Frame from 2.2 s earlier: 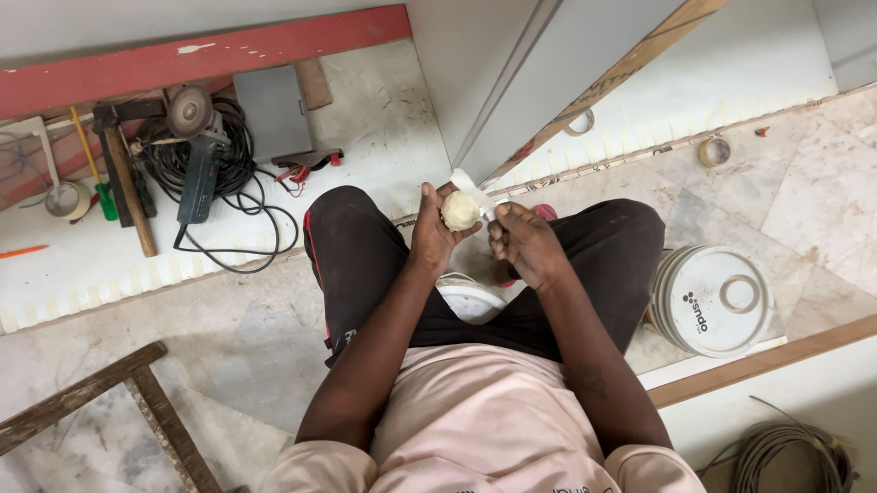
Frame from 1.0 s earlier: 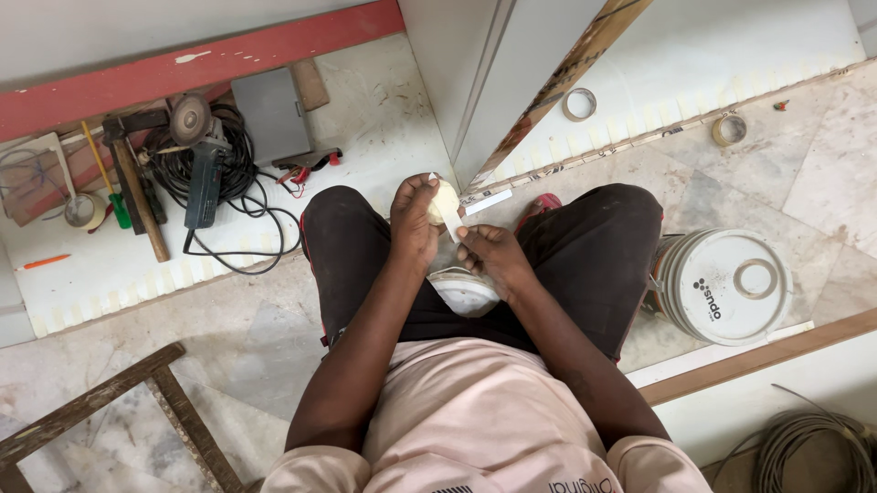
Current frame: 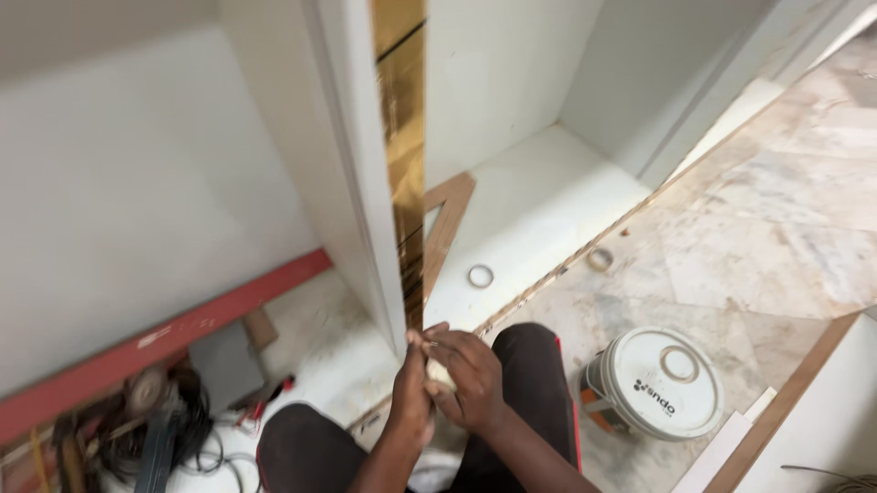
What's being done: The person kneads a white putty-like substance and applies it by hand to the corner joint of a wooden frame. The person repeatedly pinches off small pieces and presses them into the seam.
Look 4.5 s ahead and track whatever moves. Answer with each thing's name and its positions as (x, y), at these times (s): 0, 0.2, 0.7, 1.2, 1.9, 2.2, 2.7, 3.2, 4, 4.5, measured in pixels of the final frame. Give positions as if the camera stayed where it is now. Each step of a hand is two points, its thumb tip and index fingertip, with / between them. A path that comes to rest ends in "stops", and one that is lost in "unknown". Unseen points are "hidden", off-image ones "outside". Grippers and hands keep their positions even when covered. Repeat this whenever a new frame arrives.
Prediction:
cream ball of masking tape: (438, 374) (449, 363) (459, 365) (433, 408) (424, 396) (441, 375) (447, 361) (485, 324) (501, 276) (493, 268)
left hand: (408, 334)/(446, 326) (413, 330)/(452, 319) (378, 350)/(433, 295) (354, 362)/(395, 288) (405, 366)/(419, 329) (457, 366)/(459, 360) (473, 369)/(467, 342) (509, 332)/(501, 309) (524, 268)/(515, 261) (514, 261)/(508, 264)
right hand: (425, 380)/(428, 345) (451, 343)/(442, 337) (468, 361)/(478, 282) (417, 470)/(416, 359) (408, 413)/(413, 337) (461, 388)/(457, 321) (395, 329)/(383, 301) (389, 344)/(381, 314) (413, 322)/(424, 272) (408, 299)/(408, 264)

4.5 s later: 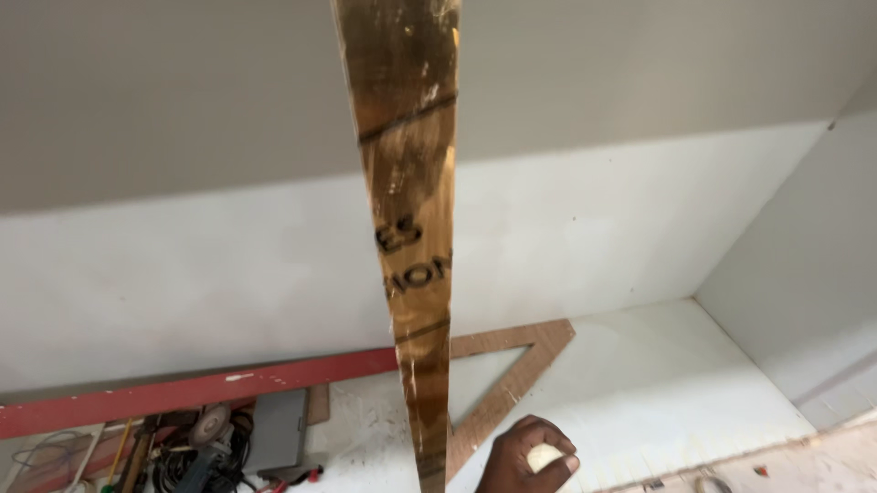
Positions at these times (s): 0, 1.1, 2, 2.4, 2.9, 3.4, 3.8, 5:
cream ball of masking tape: (544, 457) (609, 373) (588, 218) (595, 50) (618, 50) (593, 63) (594, 77) (585, 70)
left hand: (571, 464)/(565, 460) (573, 346)/(597, 329) (601, 127)/(602, 145) outside outside outside outside outside
right hand: (446, 434)/(462, 394) (726, 394)/(671, 333) (662, 48)/outside outside outside outside outside unknown

